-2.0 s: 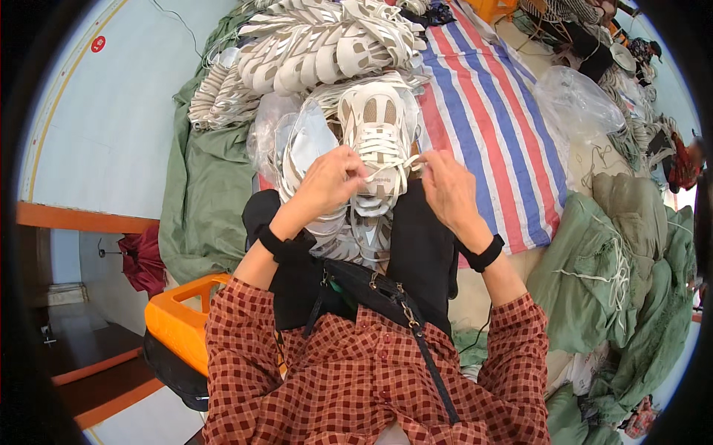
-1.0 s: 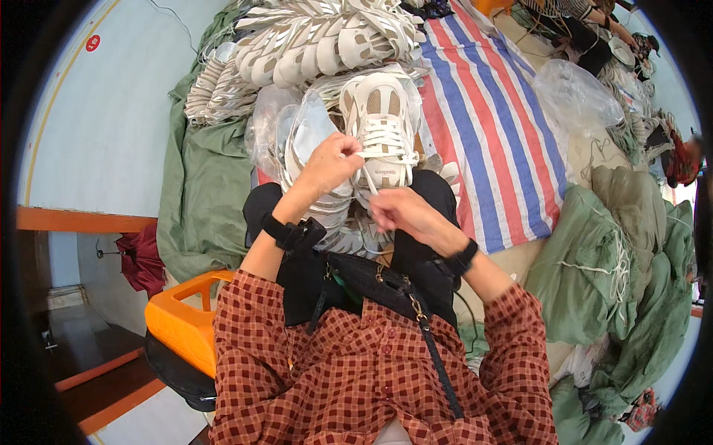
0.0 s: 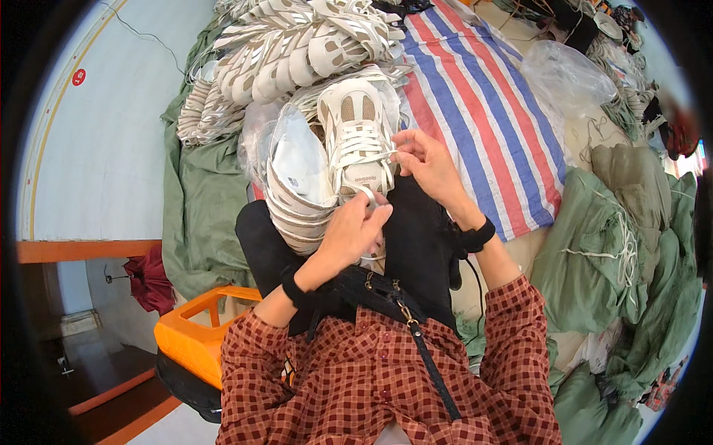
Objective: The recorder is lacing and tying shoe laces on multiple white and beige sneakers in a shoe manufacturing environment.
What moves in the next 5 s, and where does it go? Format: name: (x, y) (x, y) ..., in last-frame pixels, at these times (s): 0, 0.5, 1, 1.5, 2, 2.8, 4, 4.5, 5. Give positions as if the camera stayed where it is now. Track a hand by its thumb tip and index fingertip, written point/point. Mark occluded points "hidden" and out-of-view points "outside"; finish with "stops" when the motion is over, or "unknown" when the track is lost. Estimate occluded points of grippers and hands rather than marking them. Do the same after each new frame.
white flat shoelace: (363, 156) (368, 156) (371, 154) (375, 168) (359, 170) (359, 155) stops
left hand: (386, 210)/(381, 214) (391, 190)/(380, 180) (380, 184)/(373, 174) (329, 260)/(323, 261) (325, 257)/(323, 255) (241, 142)/(248, 133) (333, 175)/(334, 169) (333, 173)/(328, 168) (338, 179)/(330, 170)
right hand: (399, 156)/(395, 141) (402, 158)/(391, 139) (411, 156)/(401, 134) (395, 167)/(390, 147) (357, 212)/(350, 210) (510, 128)/(505, 121) (407, 161)/(407, 163) (396, 167)/(399, 166) (394, 176)/(400, 162)

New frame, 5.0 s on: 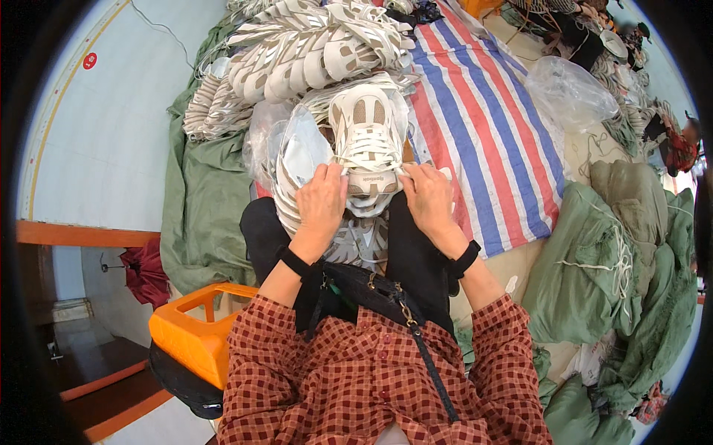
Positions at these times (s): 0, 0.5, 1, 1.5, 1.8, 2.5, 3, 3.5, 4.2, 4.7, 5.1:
white and beige sneaker upper: (304, 147) (304, 147) (304, 147) (304, 147) (304, 147) (304, 147) (345, 160) (342, 155) (383, 153) (377, 157) (383, 152)
stack of nested sneaker uppers: (293, 184) (293, 184) (293, 184) (293, 184) (293, 184) (293, 184) (297, 185) (298, 182) (302, 190) (307, 191) (309, 164)
left hand: (345, 181)/(337, 172) (347, 186)/(351, 174) (362, 286)/(357, 281) (352, 174)/(349, 162) (340, 212)/(329, 207) (337, 214)/(321, 207) (370, 236)/(366, 229) (398, 197)/(405, 180) (307, 192)/(302, 174) (286, 193)/(290, 188) (354, 182)/(344, 169)
right hand: (400, 181)/(406, 168) (404, 184)/(395, 174) (382, 245)/(377, 236) (403, 187)/(401, 174) (399, 152)/(403, 145) (399, 158)/(400, 164) (338, 111)/(343, 122) (364, 142)/(348, 141) (421, 155)/(416, 142) (387, 177)/(395, 152) (417, 157)/(428, 153)

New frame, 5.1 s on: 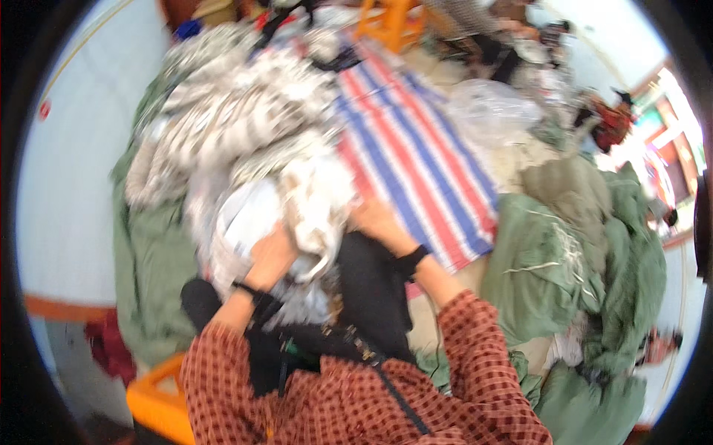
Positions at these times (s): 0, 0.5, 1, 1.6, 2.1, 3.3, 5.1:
white and beige sneaker upper: (315, 209) (305, 205) (310, 203) (303, 205) (302, 205) (303, 208) (305, 198)
left hand: (292, 243)/(281, 231) (288, 230)/(276, 216) (281, 217)/(275, 206) (305, 298)/(307, 276) (305, 282)/(305, 273) (278, 276)/(277, 259) (282, 238)/(275, 233)
right hand: (348, 208)/(358, 202) (336, 203)/(339, 182) (345, 218)/(350, 195) (332, 292)/(324, 275) (323, 193)/(318, 180) (332, 298)/(332, 291) (312, 234)/(302, 213)

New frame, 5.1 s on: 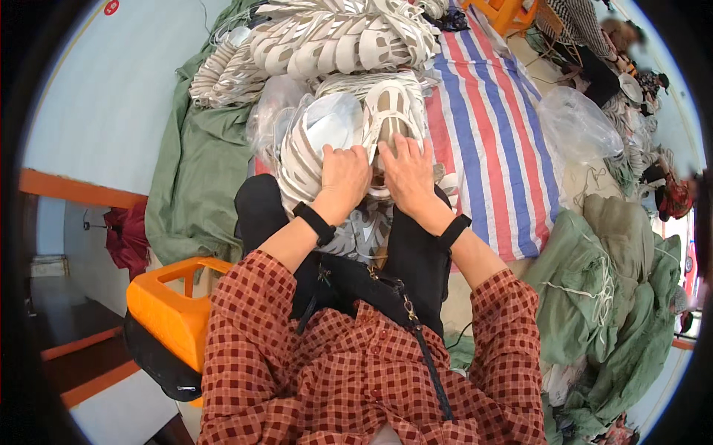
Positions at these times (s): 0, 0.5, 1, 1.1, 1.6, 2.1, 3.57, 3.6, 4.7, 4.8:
white flat shoelace: hidden hidden hidden (400, 86) (424, 113) (412, 203) (442, 134) (452, 125) (371, 191) (370, 192)
left hand: (357, 165)/(351, 158) (359, 173)/(356, 172) (365, 189)/(356, 180) (365, 189)/(356, 179) (382, 173)/(377, 141) (306, 186)/(318, 183) (156, 8)/(183, 0) outside (386, 118)/(368, 108) (385, 117)/(369, 111)
right hand: (390, 171)/(388, 146) (405, 179)/(392, 169) (419, 84)/(418, 82) (412, 86)/(413, 84) (432, 116)/(430, 110) (508, 230)/(503, 220) (552, 244)/(550, 242) (550, 242)/(548, 240) (429, 135)/(424, 136) (414, 127)/(412, 125)

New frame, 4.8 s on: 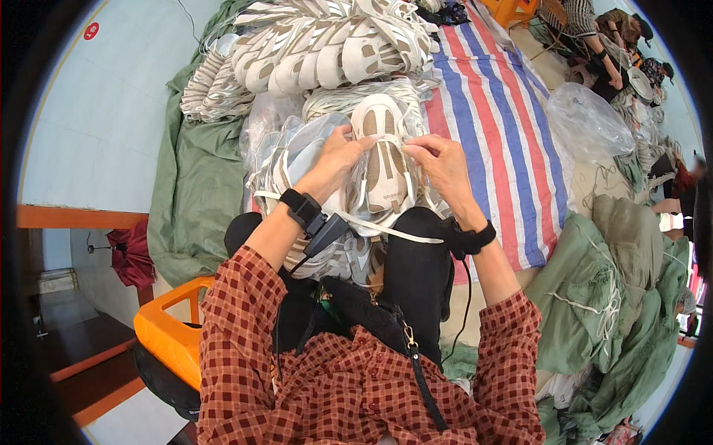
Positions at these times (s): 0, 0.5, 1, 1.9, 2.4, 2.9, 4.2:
white flat shoelace: (362, 222) (359, 223) (361, 226) (369, 226) (367, 223) (372, 224) (336, 219)
left hand: (376, 137)/(360, 128) (377, 144)/(372, 135) (377, 142)/(381, 136) (375, 137)/(378, 134) (372, 136)/(374, 130) (373, 146)/(373, 136) (255, 127)/(260, 131)
right hand: (408, 149)/(406, 146) (402, 149)/(404, 148) (387, 152)/(388, 156) (394, 149)/(395, 138) (382, 149)/(379, 135) (425, 137)/(420, 119) (392, 240)/(398, 239)

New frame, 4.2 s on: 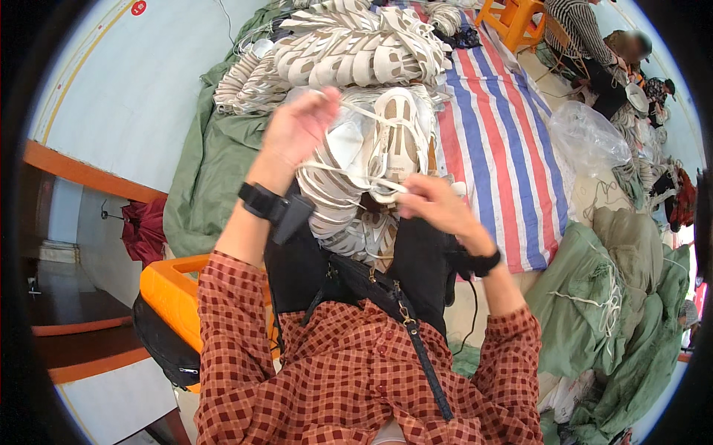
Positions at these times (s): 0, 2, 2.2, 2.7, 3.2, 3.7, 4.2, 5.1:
white flat shoelace: (362, 176) (413, 113) (400, 122) (372, 141) (368, 141) (369, 140) (380, 126) (379, 120)
left hand: (306, 95)/(310, 98) (79, 95)/(87, 90) (202, 92)/(207, 88) (407, 152)/(409, 158) (418, 158)/(418, 160) (387, 159)/(385, 163) (375, 131)/(370, 132) (380, 148)/(381, 125)
right hand: (407, 200)/(413, 203) (610, 235)/(608, 228) (507, 174)/(501, 171) (415, 130)/(416, 142) (411, 132)/(412, 138) (409, 130)/(411, 124) (404, 126)/(407, 127) (421, 144)/(419, 127)

